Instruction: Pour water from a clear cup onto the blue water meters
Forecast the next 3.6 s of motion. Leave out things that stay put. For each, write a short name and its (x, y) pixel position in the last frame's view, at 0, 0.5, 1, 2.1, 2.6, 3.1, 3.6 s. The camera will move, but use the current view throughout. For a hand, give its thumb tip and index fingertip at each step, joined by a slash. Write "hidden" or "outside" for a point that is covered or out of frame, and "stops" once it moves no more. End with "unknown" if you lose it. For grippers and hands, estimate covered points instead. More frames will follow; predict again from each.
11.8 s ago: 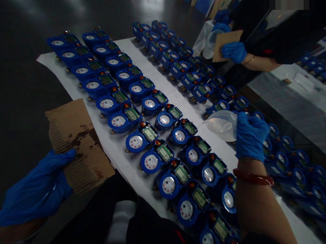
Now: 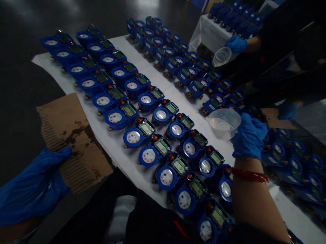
clear plastic cup: (224, 123) (227, 124) (199, 149) hidden (114, 139) (100, 139) (102, 147)
stained brown cardboard piece: hidden (103, 148) (136, 148) (79, 131) (60, 106) (76, 118) (77, 141)
right hand: (242, 116)/(244, 126) (233, 130)/(237, 127) (195, 150)/(207, 140) unknown

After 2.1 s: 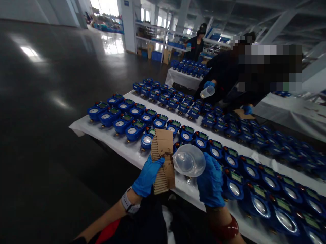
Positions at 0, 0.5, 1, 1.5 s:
clear plastic cup: hidden (181, 158) (177, 160) (178, 167)
stained brown cardboard piece: (164, 160) (149, 148) (171, 149) (158, 169)
left hand: (165, 157)/(163, 149) (149, 147)/(147, 141) (163, 156)/(161, 149) (161, 164)/(159, 160)

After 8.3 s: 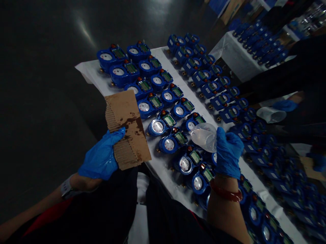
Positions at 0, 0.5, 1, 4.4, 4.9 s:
right hand: (219, 126)/(223, 142) (221, 125)/(223, 141) (221, 125)/(223, 141) (215, 129)/(219, 144) (218, 134)/(220, 147)

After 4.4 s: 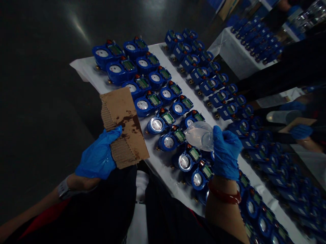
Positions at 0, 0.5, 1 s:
clear plastic cup: (200, 136) (202, 140) (205, 143)
right hand: (214, 126)/(218, 140) (218, 130)/(219, 144) (221, 135)/(222, 148)

